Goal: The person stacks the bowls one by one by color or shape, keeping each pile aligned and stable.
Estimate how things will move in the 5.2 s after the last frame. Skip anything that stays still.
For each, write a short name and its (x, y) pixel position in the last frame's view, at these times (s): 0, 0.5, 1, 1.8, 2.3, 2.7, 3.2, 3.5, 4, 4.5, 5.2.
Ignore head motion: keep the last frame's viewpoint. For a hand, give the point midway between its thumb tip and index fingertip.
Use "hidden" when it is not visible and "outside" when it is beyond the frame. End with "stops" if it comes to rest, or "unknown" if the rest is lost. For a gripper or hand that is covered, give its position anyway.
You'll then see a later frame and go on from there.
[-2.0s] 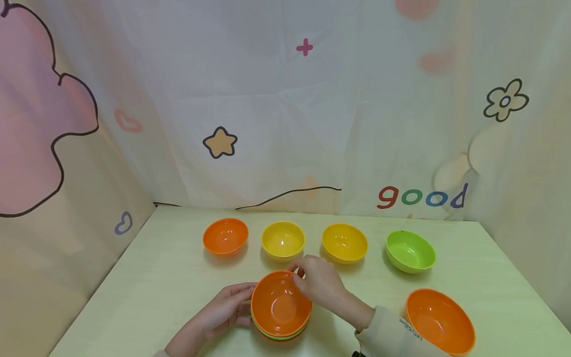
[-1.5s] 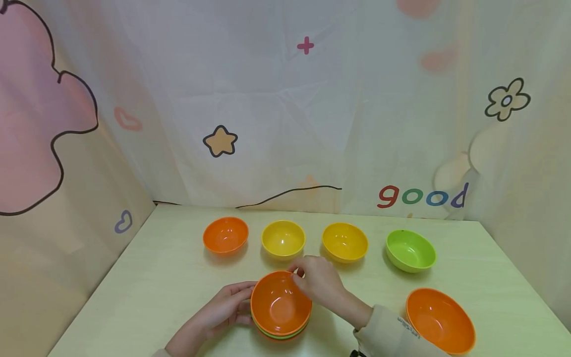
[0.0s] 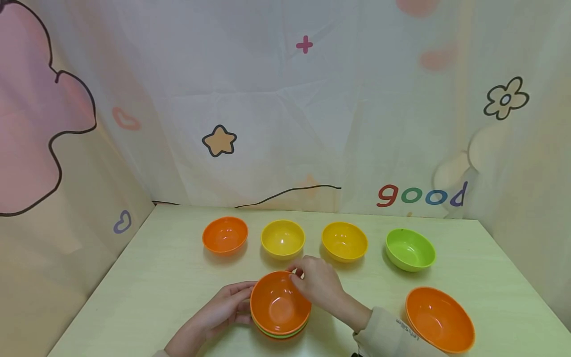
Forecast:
right hand: (290, 269) (292, 269) (299, 266) (323, 264) (349, 263) (369, 264) (397, 264) (418, 262) (432, 270) (433, 281) (438, 296)

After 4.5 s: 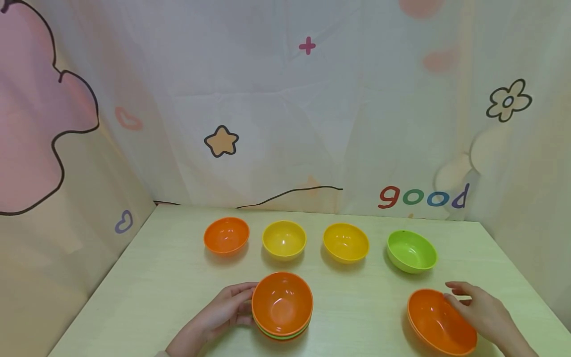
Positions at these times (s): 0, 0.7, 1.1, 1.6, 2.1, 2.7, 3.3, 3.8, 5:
orange plastic bowl: (443, 322) (443, 322) (442, 322) (442, 322) (441, 322) (441, 321) (436, 317) (425, 306) (382, 283)
right hand: (435, 283) (439, 298) (442, 301) (442, 303) unknown

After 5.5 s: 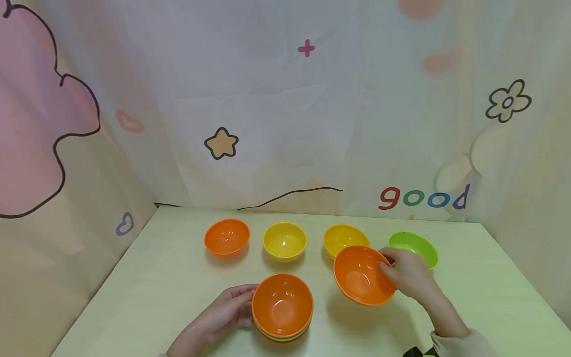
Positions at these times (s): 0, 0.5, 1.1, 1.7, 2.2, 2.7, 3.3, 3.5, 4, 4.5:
orange plastic bowl: (365, 276) (339, 273) (310, 277) (289, 290) (284, 296) stops
right hand: (372, 258) (349, 253) (321, 253) (301, 261) (295, 263) stops

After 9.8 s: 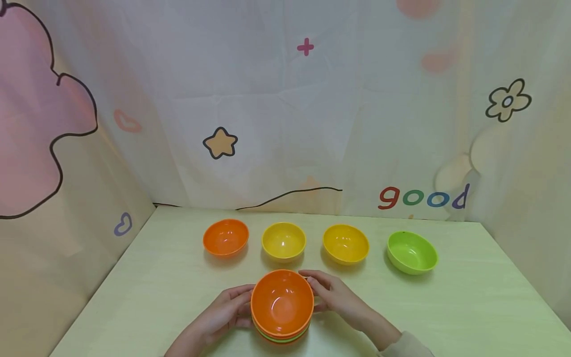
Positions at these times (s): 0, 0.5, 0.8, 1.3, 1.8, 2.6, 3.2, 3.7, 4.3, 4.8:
left hand: (264, 281) (264, 282) (264, 282) (264, 282) (263, 282) (236, 266) (211, 251) (204, 243) (206, 234) (211, 231)

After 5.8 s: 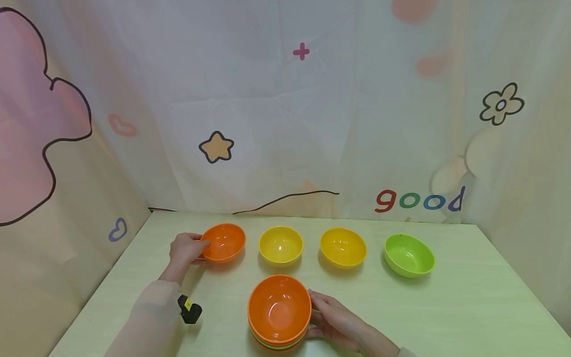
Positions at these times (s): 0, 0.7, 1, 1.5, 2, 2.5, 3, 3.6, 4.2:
orange plastic bowl: (223, 243) (222, 243) (222, 244) (221, 243) (224, 247) (228, 251) (234, 253) (246, 258) (264, 280)
left hand: (212, 237) (212, 239) (211, 239) (210, 239) (213, 239) (218, 239) (225, 237) (239, 238) (257, 253)

